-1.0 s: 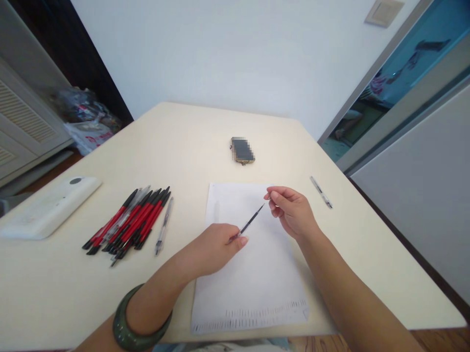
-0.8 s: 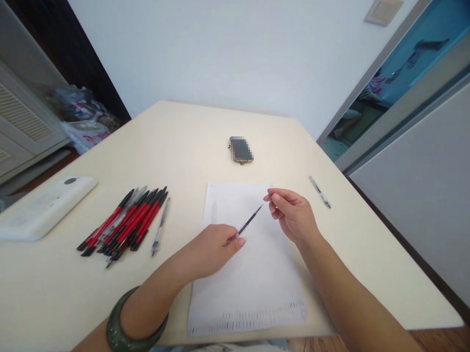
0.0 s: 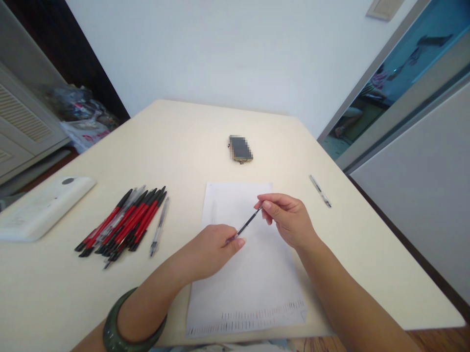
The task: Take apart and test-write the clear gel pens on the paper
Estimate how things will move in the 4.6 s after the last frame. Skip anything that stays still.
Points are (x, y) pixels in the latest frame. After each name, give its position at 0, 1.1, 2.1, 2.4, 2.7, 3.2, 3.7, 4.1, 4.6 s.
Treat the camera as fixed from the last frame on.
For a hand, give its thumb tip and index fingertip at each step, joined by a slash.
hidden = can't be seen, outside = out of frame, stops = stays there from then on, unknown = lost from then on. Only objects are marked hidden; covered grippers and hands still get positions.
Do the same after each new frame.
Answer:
clear gel pen: (241, 230) (242, 234) (239, 228) (239, 228) (239, 227) (236, 217) stops
translucent pen front barrel: (214, 210) hidden (271, 187) (267, 189) (256, 200) (253, 204) (252, 203) (252, 203) hidden
left hand: (244, 239)/(229, 252) (243, 244)/(228, 253) (243, 238)/(227, 249) (243, 238)/(227, 249) (243, 234)/(229, 246) (240, 221)/(241, 230) (239, 220)/(236, 222) (237, 219)/(233, 225) (239, 220)/(237, 226)
right hand: (266, 205)/(259, 199) (211, 211)/(212, 214) (276, 186)/(271, 183) (272, 190)/(269, 187) (259, 202)/(258, 199) (256, 203)/(256, 202) (255, 202)/(255, 202) (254, 204)/(255, 204) (261, 197)/(254, 200)

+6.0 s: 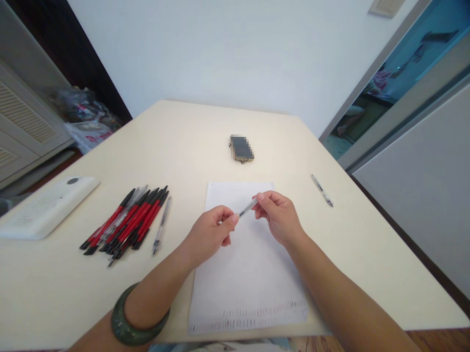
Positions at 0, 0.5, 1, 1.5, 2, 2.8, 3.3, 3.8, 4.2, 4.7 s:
clear gel pen: (239, 215) (239, 218) (240, 221) (240, 228) (233, 216) (285, 191) (296, 203) (291, 208) (286, 211) (263, 188)
left hand: (238, 216)/(235, 228) (238, 216)/(238, 235) (242, 224)/(239, 236) (244, 229)/(242, 242) (236, 216)/(239, 223) (234, 233)/(226, 211) (234, 247)/(226, 214) (235, 249)/(227, 215) stops
right hand: (260, 197)/(255, 202) (260, 198)/(255, 202) (259, 198)/(250, 198) (257, 199)/(250, 203) (254, 205)/(253, 193) (321, 172)/(301, 177) (314, 179)/(298, 181) (309, 185)/(299, 182) (298, 181)/(290, 183) (272, 183)/(265, 185)

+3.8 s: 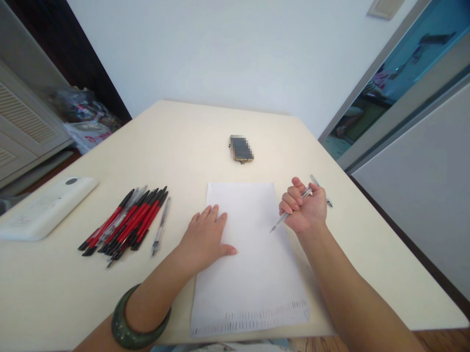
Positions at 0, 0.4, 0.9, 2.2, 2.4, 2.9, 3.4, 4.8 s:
clear gel pen: (291, 208) (286, 211) (263, 188) (234, 180) (234, 180) (235, 181) (237, 179) (233, 176)
right hand: (309, 185)/(299, 182) (297, 182)/(290, 184) (272, 183)/(265, 186) (224, 183)/(222, 185) (224, 183)/(222, 185) (224, 183)/(222, 185) (226, 177)/(223, 180) (222, 180)/(221, 184)

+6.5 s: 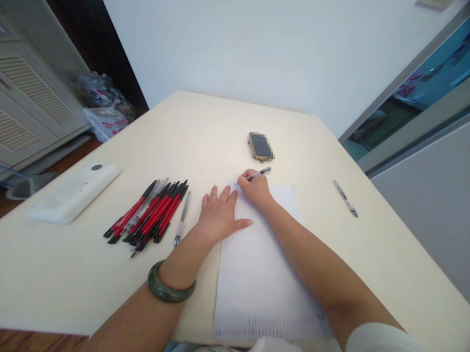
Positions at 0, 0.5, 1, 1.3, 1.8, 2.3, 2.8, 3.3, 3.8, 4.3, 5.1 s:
clear gel pen: (254, 176) (299, 190) (320, 204) (332, 205) (326, 203) (339, 197) (346, 193) (354, 200) stops
clear gel pen: (182, 220) (182, 220) (182, 220) (182, 220) (182, 220) (182, 220) (182, 220) (182, 220) (182, 220) (194, 219) (258, 235)
right hand: (243, 178)/(242, 183) (298, 175)/(286, 185) (333, 185)/(318, 196) (355, 187)/(335, 206) (335, 184)/(322, 193) unknown

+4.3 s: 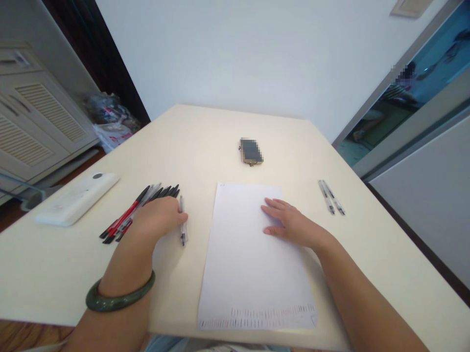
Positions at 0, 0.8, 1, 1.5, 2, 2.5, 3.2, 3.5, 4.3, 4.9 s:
clear gel pen: (182, 220) (238, 231) (247, 226) (249, 226) (250, 231) (247, 232) (250, 232) (252, 234) (254, 242) (254, 242)
translucent pen front barrel: hidden hidden hidden hidden hidden hidden hidden hidden (239, 211) (225, 200)
white sheet of paper: (253, 252) (254, 253) (251, 263) stops
left hand: (184, 215)/(177, 221) (239, 226)/(235, 231) (249, 224)/(244, 229) (239, 202)/(245, 198) (240, 205)/(244, 206) (236, 203)/(240, 205) (237, 204)/(241, 206) (237, 204)/(242, 205) (236, 203)/(240, 205) (222, 194)/(227, 195)
right hand: (269, 232)/(263, 207) (265, 235)/(259, 212) (252, 242)/(250, 238) (249, 237)/(254, 248) (248, 247)/(257, 249) (247, 238)/(249, 251) (248, 232)/(249, 241) (248, 235)/(247, 234) (248, 227)/(241, 233) (247, 234)/(248, 241)

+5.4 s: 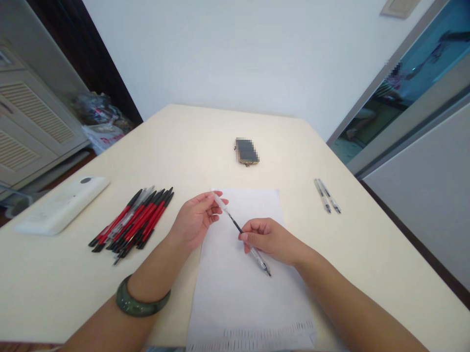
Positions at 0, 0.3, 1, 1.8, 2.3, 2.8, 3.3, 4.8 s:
clear gel pen: (250, 245) (251, 246) (251, 247) (253, 241) (254, 238) (252, 241) (253, 245) (252, 233)
translucent pen front barrel: (220, 201) (223, 203) (212, 198) (214, 204) hidden hidden hidden (216, 210)
small pen spring: hidden hidden hidden hidden hidden (236, 208) (223, 202) (221, 215)
left hand: (216, 196)/(222, 195) (223, 200)/(227, 196) (210, 192)/(212, 191) (224, 211)/(218, 200) (225, 205)/(221, 198) (240, 215)/(241, 218) (225, 204)/(227, 210) (257, 245)/(243, 256)
right hand: (243, 237)/(245, 245) (243, 237)/(244, 245) (244, 238)/(245, 246) (248, 231)/(247, 238) (249, 228)/(249, 234) (247, 231)/(247, 238) (247, 235)/(248, 242) (252, 220)/(252, 227)

